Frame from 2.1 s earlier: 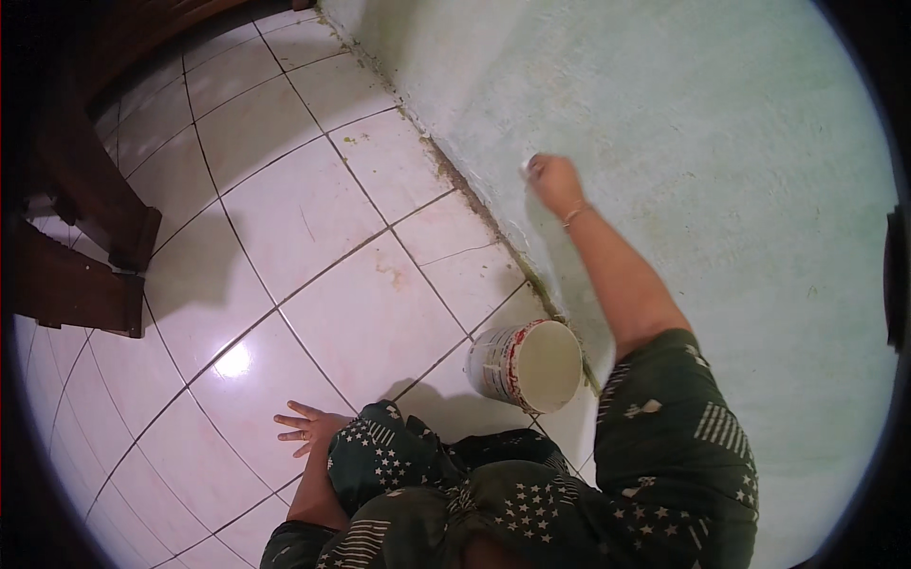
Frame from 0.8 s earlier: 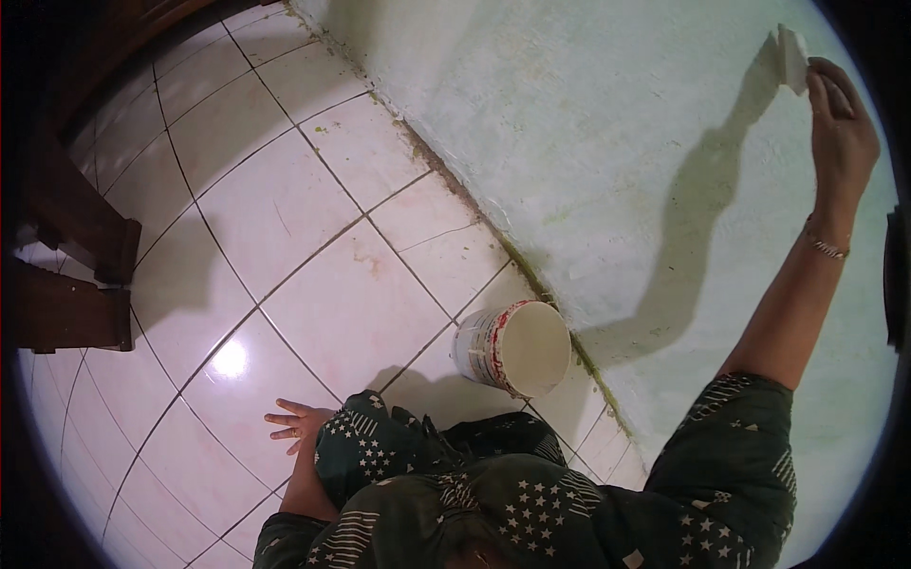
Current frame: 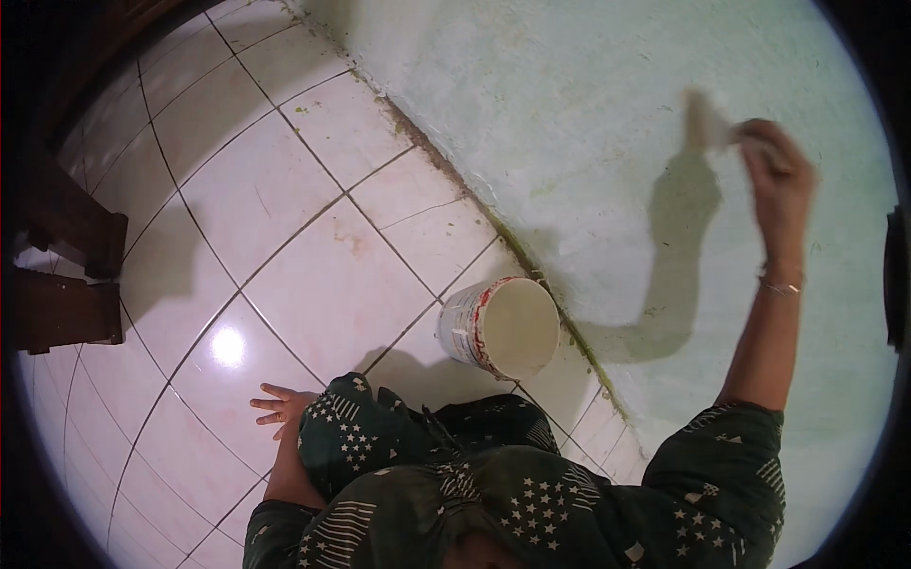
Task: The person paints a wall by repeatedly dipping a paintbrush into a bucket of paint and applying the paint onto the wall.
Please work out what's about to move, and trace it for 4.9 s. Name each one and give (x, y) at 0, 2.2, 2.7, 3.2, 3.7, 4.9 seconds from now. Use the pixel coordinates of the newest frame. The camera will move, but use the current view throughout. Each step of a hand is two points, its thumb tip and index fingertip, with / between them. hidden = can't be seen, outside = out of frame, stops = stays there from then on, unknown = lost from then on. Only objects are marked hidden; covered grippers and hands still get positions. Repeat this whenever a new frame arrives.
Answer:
white paintbrush: (722, 132) hidden (577, 229) (597, 249) (615, 267) (631, 350)
left hand: (300, 399)/(259, 387) (292, 396)/(265, 375) (295, 391)/(258, 376) (316, 382)/(257, 372) (336, 385)/(286, 370) (466, 284)/(421, 256)

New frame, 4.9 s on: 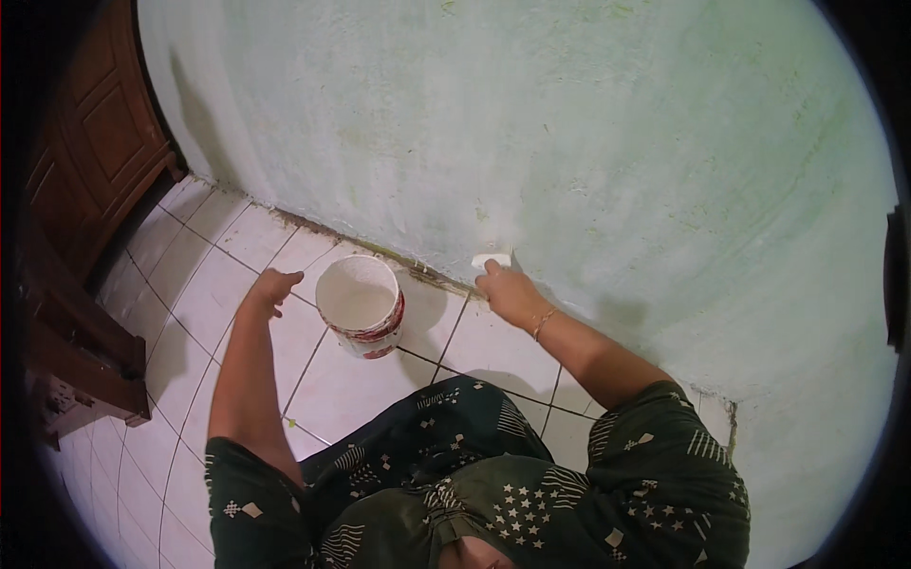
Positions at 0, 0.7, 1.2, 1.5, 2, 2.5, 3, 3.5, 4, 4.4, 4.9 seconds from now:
white paintbrush: (491, 263) (614, 193) (549, 298) (522, 288) (555, 149) (528, 165) (511, 239) (437, 302) (434, 299) (471, 288) (493, 301)
white paint bucket with red label: (360, 304) (360, 304) (361, 305) (372, 307) (388, 314) (391, 311) (397, 311) (422, 310) (426, 316) (440, 313) (449, 319)
left hand: (304, 282)/(285, 283) (308, 299)/(324, 313) (322, 304)/(323, 316) (339, 317)/(348, 320) (356, 325)/(362, 325) (365, 321)/(364, 326) (374, 323)/(373, 320) (411, 325)/(403, 316) (427, 331)/(412, 322) (420, 330)/(411, 325) (427, 332)/(419, 329)
right hand: (489, 290)/(488, 288) (592, 249)/(591, 235) (548, 320)/(544, 314) (527, 300)/(521, 300) (576, 176)/(568, 174) (542, 191)/(536, 179) (522, 259)/(517, 247) (444, 298)/(444, 293) (435, 296)/(434, 291) (517, 275)/(511, 278) (538, 299)/(527, 304)

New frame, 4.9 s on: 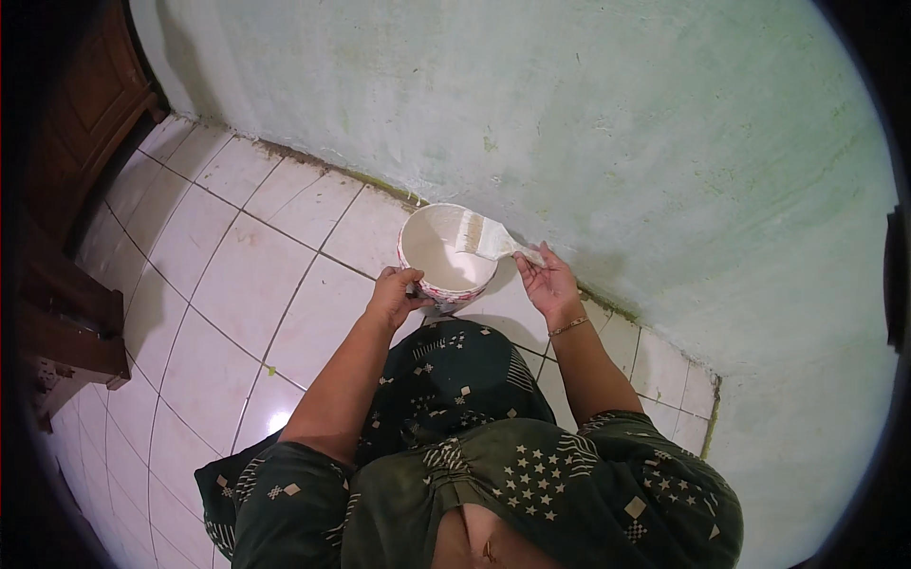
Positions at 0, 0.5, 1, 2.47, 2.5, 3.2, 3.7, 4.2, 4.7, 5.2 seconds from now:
white paintbrush: (494, 240) (491, 245) (665, 210) (825, 133) (818, 137) (698, 234) (685, 241) (691, 244) (878, 183) (746, 204)
left hand: (421, 271)/(412, 267) (428, 271)/(419, 268) (422, 268)/(429, 270) (419, 257)/(423, 264) (418, 257)/(423, 264) (413, 256)/(419, 263) (411, 252)/(415, 260) (377, 231)/(364, 232) (238, 131)/(230, 146) (270, 281)/(263, 284)
right hand: (543, 243)/(531, 247) (538, 249)/(529, 251) (709, 220)/(702, 217) (839, 181)/(840, 172) (820, 185)/(824, 176) (723, 264)/(715, 247) (705, 273)/(693, 253) (683, 299)/(691, 283) (865, 209)/(879, 201) (722, 247)/(744, 217)

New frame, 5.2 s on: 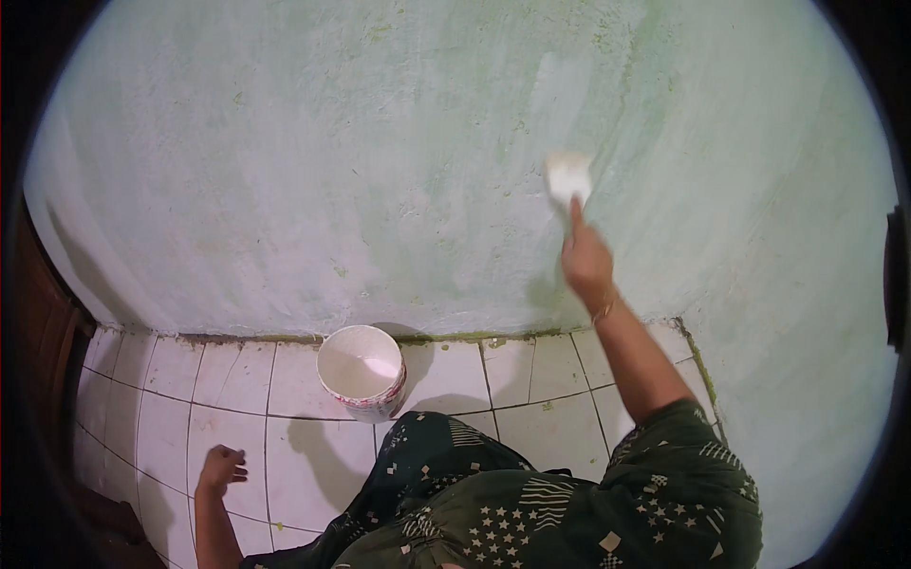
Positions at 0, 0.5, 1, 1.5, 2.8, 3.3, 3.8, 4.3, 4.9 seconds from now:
white paintbrush: (571, 185) outside (548, 198) (520, 50) (478, 84) (432, 137) outside (502, 293) outside
left hand: (238, 453)/(235, 458) (294, 482)/(284, 486) (288, 474)/(279, 478) stops
right hand: (572, 234)/(576, 196) (643, 28)/(646, 1) (577, 220)/(572, 184) (523, 109)/(536, 66) (497, 125)/(526, 89) (446, 193)/(446, 146) (568, 35)/(581, 5) (524, 314)/(518, 291) (652, 24)/(642, 5)

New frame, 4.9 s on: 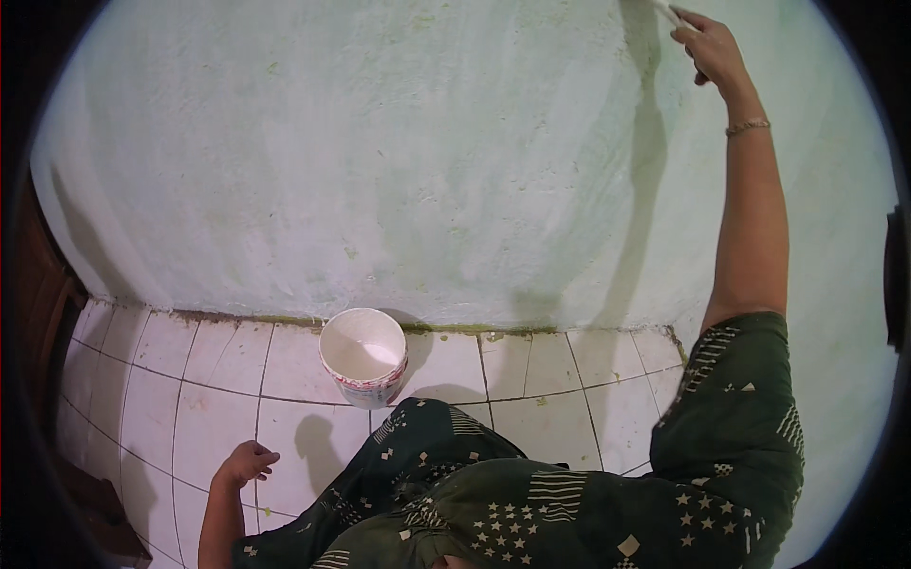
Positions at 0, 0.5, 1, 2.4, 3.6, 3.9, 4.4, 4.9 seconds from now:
white paintbrush: (666, 13) (578, 212) (683, 49) (665, 42) (557, 196) (646, 74) (575, 228) (554, 264)
right hand: (670, 44)/(662, 25) (581, 256)/(589, 220) (677, 79)/(690, 55) (667, 61)/(660, 77) (573, 224)/(574, 189) (640, 123)/(649, 90) (573, 269)/(583, 233) (567, 275)/(567, 273)

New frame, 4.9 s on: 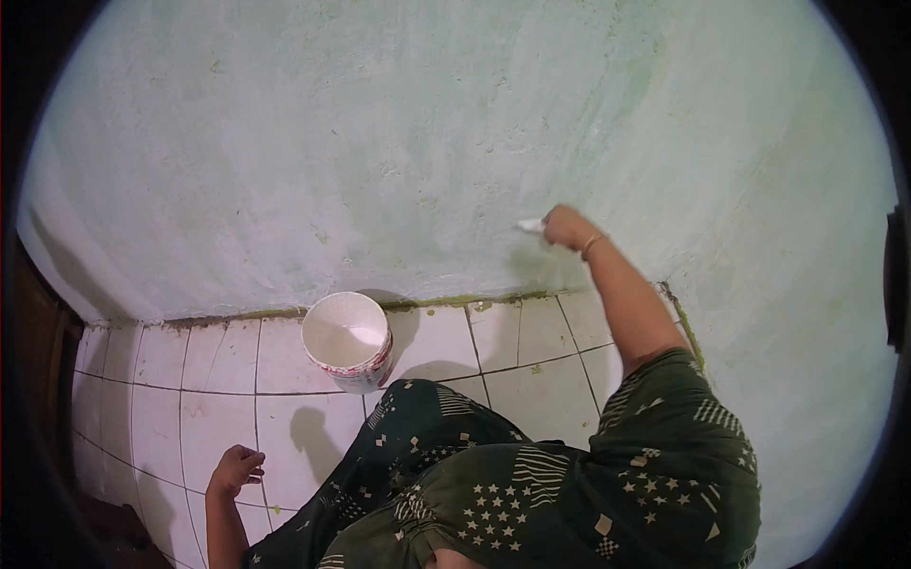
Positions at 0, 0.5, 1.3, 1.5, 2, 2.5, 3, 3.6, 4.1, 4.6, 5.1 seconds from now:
white paintbrush: (535, 226) (555, 151) outside (494, 32) (440, 203) outside outside outside (387, 121) outside outside
left hand: (261, 457)/(258, 460) (272, 455)/(269, 458) (268, 452)/(265, 456) (271, 448)/(268, 454) (266, 449)/(262, 453) (272, 440)/(267, 442) stops
right hand: (549, 237)/(550, 235) (551, 198)/(560, 159) (548, 24)/outside (499, 88)/(515, 43) (458, 218)/(465, 215) outside outside outside (407, 142)/(411, 109) outside (420, 4)/outside

